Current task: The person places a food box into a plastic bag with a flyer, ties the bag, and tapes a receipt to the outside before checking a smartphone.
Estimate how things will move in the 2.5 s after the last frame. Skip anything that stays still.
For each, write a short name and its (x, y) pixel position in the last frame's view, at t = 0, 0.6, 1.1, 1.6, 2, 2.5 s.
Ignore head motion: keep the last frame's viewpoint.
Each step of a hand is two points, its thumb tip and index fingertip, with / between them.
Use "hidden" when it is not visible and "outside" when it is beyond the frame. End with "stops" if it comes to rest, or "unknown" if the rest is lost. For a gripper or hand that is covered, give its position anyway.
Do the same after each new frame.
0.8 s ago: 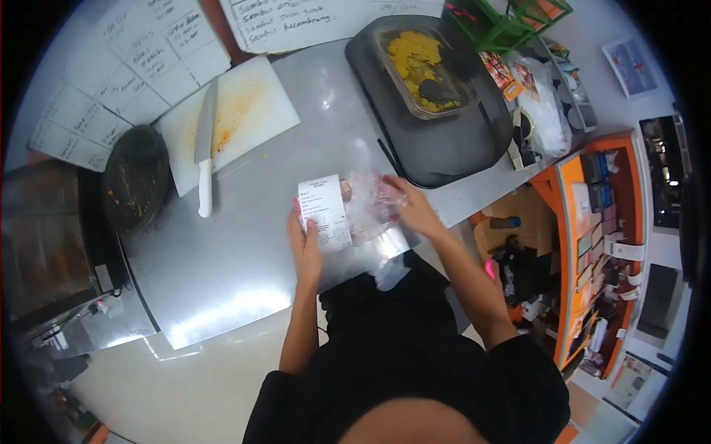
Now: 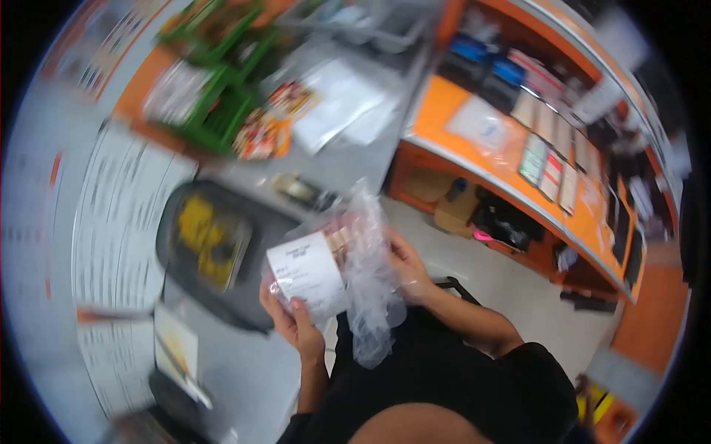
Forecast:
food box in clear plastic bag with receipt: (333, 264) (427, 117) (388, 126) (374, 137) (395, 121) (408, 91)
left hand: (294, 298)/(274, 273) (382, 105)/(382, 101) (370, 127)/(360, 112) (355, 132)/(341, 119) (374, 109)/(362, 101) (383, 78)/(380, 77)
right hand: (379, 249)/(371, 224) (465, 134)/(471, 116) (553, 103)/(557, 93) (540, 96)/(543, 86) (549, 103)/(554, 95) (548, 114)/(550, 107)

